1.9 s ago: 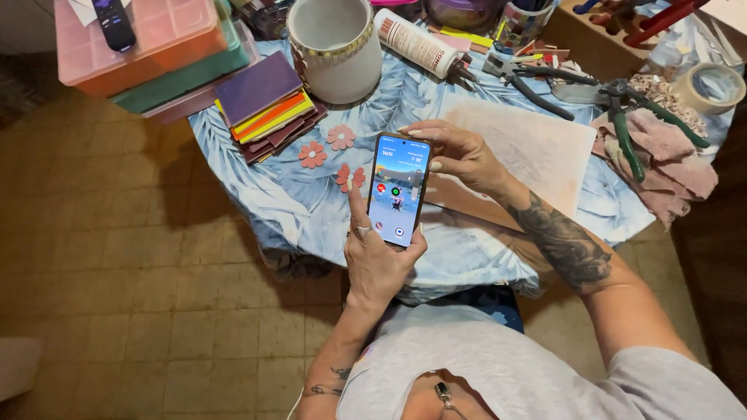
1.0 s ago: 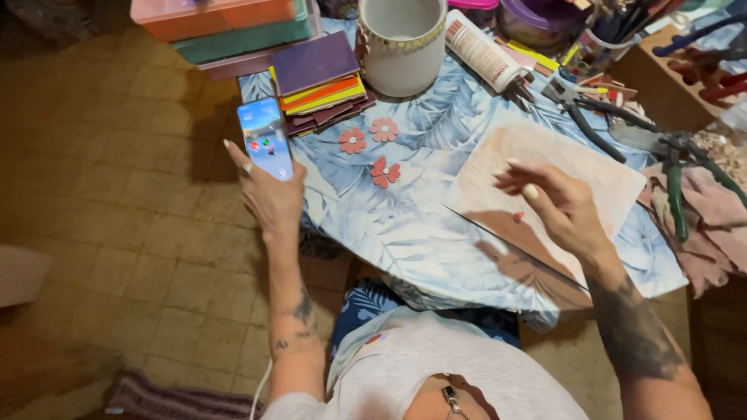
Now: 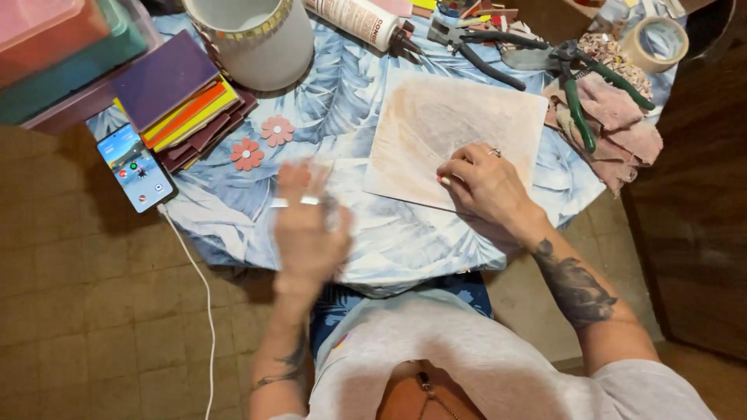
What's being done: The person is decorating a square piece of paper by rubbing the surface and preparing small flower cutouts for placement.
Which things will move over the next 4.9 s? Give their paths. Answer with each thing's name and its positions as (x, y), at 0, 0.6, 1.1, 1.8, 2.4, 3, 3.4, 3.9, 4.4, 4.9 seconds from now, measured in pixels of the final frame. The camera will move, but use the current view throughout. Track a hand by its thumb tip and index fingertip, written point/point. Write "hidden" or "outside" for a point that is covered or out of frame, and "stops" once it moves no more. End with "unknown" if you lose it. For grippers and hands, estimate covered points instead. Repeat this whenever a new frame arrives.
small red petal piece: (440, 178) (431, 183) (420, 188) hidden hidden hidden (442, 187) hidden hidden hidden
worn sandpaper sheet: (455, 142) (440, 145) stops
left hand: (340, 210)/(326, 169) (423, 224)/(407, 185) (423, 196)/(416, 192) (432, 270)/(408, 211) (435, 273)/(409, 212) stops
right hand: (448, 181)/(447, 174) (436, 186)/(435, 173) (425, 187)/(423, 181) (428, 205)/(438, 204) (453, 209)/(460, 209) (487, 216)/(490, 213) (446, 187)/(451, 199) (429, 213)/(438, 211) (442, 213)/(455, 211) (368, 165)/(379, 164)

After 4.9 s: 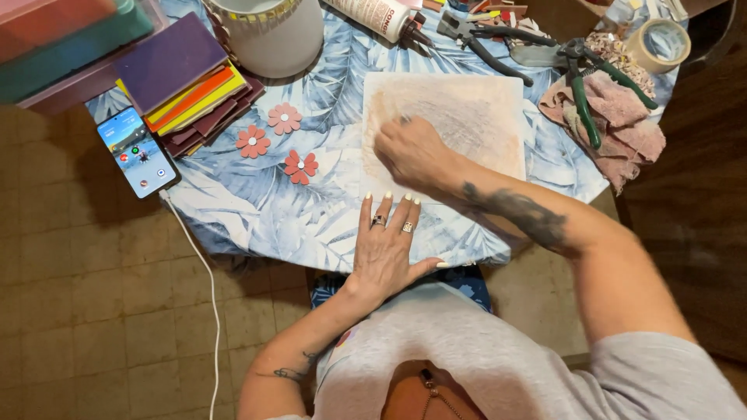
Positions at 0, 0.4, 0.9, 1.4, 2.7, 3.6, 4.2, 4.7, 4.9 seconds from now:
small red petal piece: hidden hidden (429, 180) (430, 183) hidden (435, 183) (441, 181) (440, 187) (448, 195)
left hand: (443, 265)/(415, 207) (443, 263)/(417, 206) (425, 194)/(423, 188) (427, 194)/(428, 185) (440, 262)/(419, 202) (456, 188)/(442, 168) (431, 175)/(450, 173) (437, 197)/(443, 180) (435, 219)/(435, 191)
right hand: (378, 154)/(388, 153) (520, 190)/(521, 184) (432, 182)/(437, 190) (432, 183)/(441, 197) (384, 146)/(394, 144) (443, 182)/(430, 188) (449, 185)/(435, 197) (447, 189)/(434, 205) (454, 197)/(455, 198)

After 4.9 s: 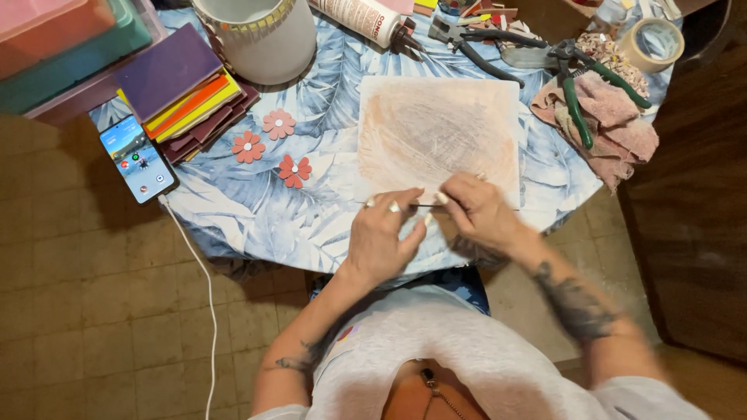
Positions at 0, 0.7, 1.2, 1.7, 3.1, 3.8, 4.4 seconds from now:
small red petal piece: (435, 197) hidden hidden (414, 180) hidden (406, 185) (413, 189)
left hand: (421, 220)/(421, 193) (428, 260)/(406, 205) (423, 239)/(405, 198) (410, 181)/(417, 181) (423, 255)/(404, 205) (404, 179)/(402, 193) (410, 201)/(412, 184)
right hand: (441, 198)/(443, 200) (376, 144)/(384, 145) (456, 169)/(465, 158) (416, 184)/(405, 193) (395, 187)/(405, 184) (412, 187)/(408, 200) (412, 185)/(414, 201)

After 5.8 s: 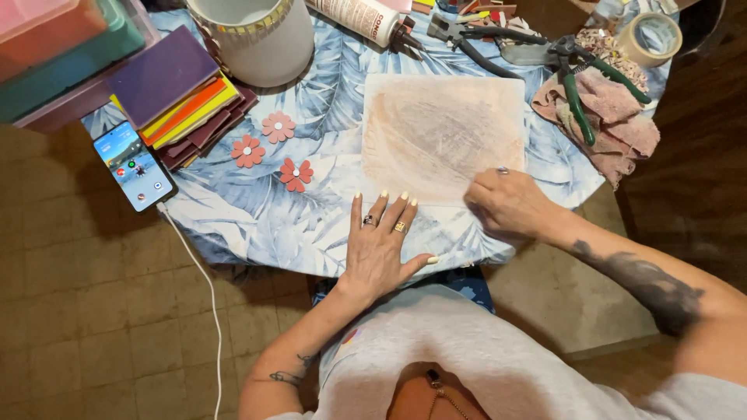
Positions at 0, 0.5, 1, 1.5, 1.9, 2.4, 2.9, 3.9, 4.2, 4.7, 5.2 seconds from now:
left hand: (437, 259)/(413, 207) (436, 259)/(413, 207) (422, 211)/(415, 192) (418, 195)/(432, 179) (425, 205)/(430, 187) (432, 249)/(414, 202) (436, 257)/(412, 203) (427, 186)/(435, 169) (432, 201)/(439, 167) (432, 202)/(439, 172) (429, 200)/(438, 175)
right hand: (469, 204)/(481, 203) (416, 202)/(420, 197) (432, 187)/(427, 196) (433, 189)/(423, 201) (430, 189)/(427, 202) (433, 199)/(439, 193) (428, 198)/(431, 192) (445, 177)/(433, 189) (436, 178)/(425, 192) (446, 187)/(429, 198) (448, 186)/(431, 199)

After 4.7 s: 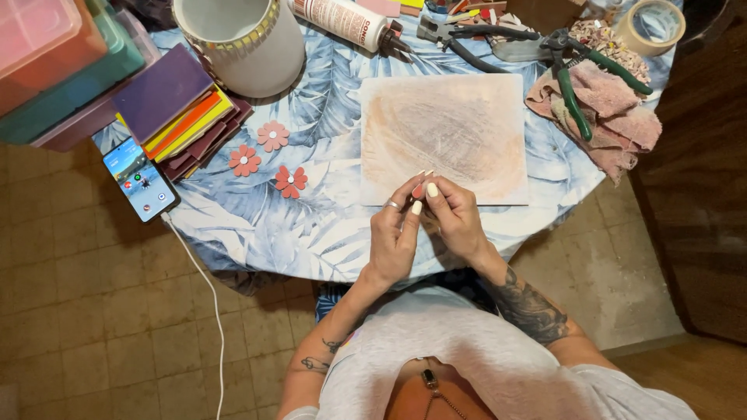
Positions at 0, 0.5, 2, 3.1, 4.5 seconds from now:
left hand: (415, 205)/(421, 175) (411, 203)/(419, 179) (409, 205)/(415, 185) (421, 257)/(398, 212) (396, 208)/(399, 182)
right hand: (429, 189)/(414, 201) (429, 188)/(414, 202) (427, 193)/(423, 204) (388, 198)/(401, 194) (409, 188)/(404, 204)

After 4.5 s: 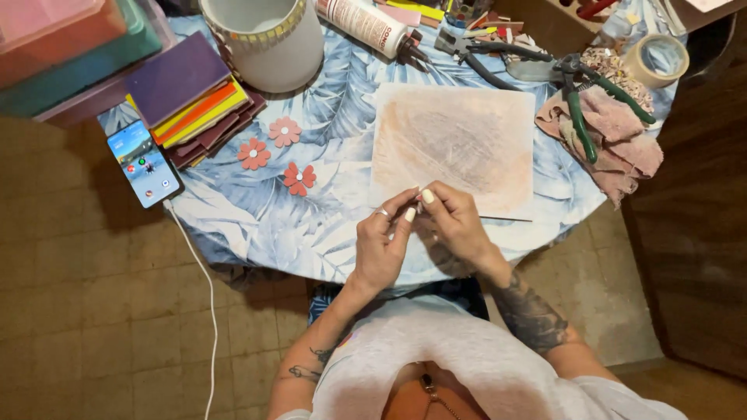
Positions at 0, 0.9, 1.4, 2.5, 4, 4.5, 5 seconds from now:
small red petal piece: (419, 198) (424, 196) hidden (421, 196) (392, 198) (345, 187) (297, 155)
left hand: (410, 213)/(415, 187) (413, 196)/(423, 184) (415, 231)/(408, 203) (411, 209)/(418, 184) (383, 204)/(386, 188) (344, 216)/(332, 196) (269, 212)/(263, 196)
right hand: (424, 194)/(417, 210) (430, 188)/(422, 205) (422, 197)/(428, 199) (425, 188)/(417, 204) (395, 196)/(390, 206) (351, 185)/(353, 184) (300, 147)/(304, 145)

